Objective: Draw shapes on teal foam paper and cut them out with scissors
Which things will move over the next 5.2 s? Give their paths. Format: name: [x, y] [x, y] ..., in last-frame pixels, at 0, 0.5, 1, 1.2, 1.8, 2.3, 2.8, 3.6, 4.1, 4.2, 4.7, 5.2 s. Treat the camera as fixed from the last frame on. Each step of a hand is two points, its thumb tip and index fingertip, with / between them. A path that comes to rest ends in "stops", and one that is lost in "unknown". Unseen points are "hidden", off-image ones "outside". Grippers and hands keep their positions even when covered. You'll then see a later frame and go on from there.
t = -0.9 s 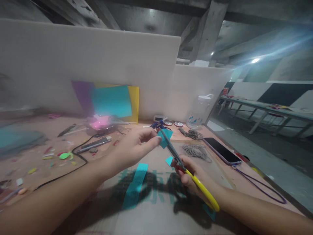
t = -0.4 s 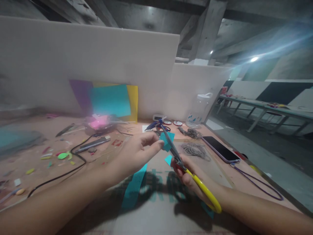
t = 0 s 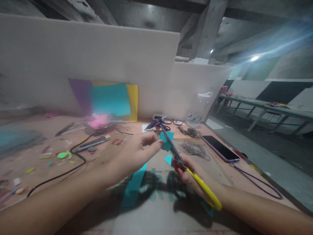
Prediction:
small teal foam paper piece: [166, 140] [167, 141] [167, 140] [166, 139] [166, 140] [166, 140] [168, 148] [167, 147] [164, 139] [165, 144] stops
left hand: [163, 142]/[155, 153] [164, 141]/[162, 152] [165, 142]/[164, 151] [165, 142]/[165, 151] [165, 142]/[165, 150] [162, 141]/[161, 151] [164, 146]/[161, 156] [164, 146]/[160, 155] [164, 144]/[159, 151] [165, 147]/[162, 154] [164, 147]/[161, 154] [162, 143]/[156, 151]

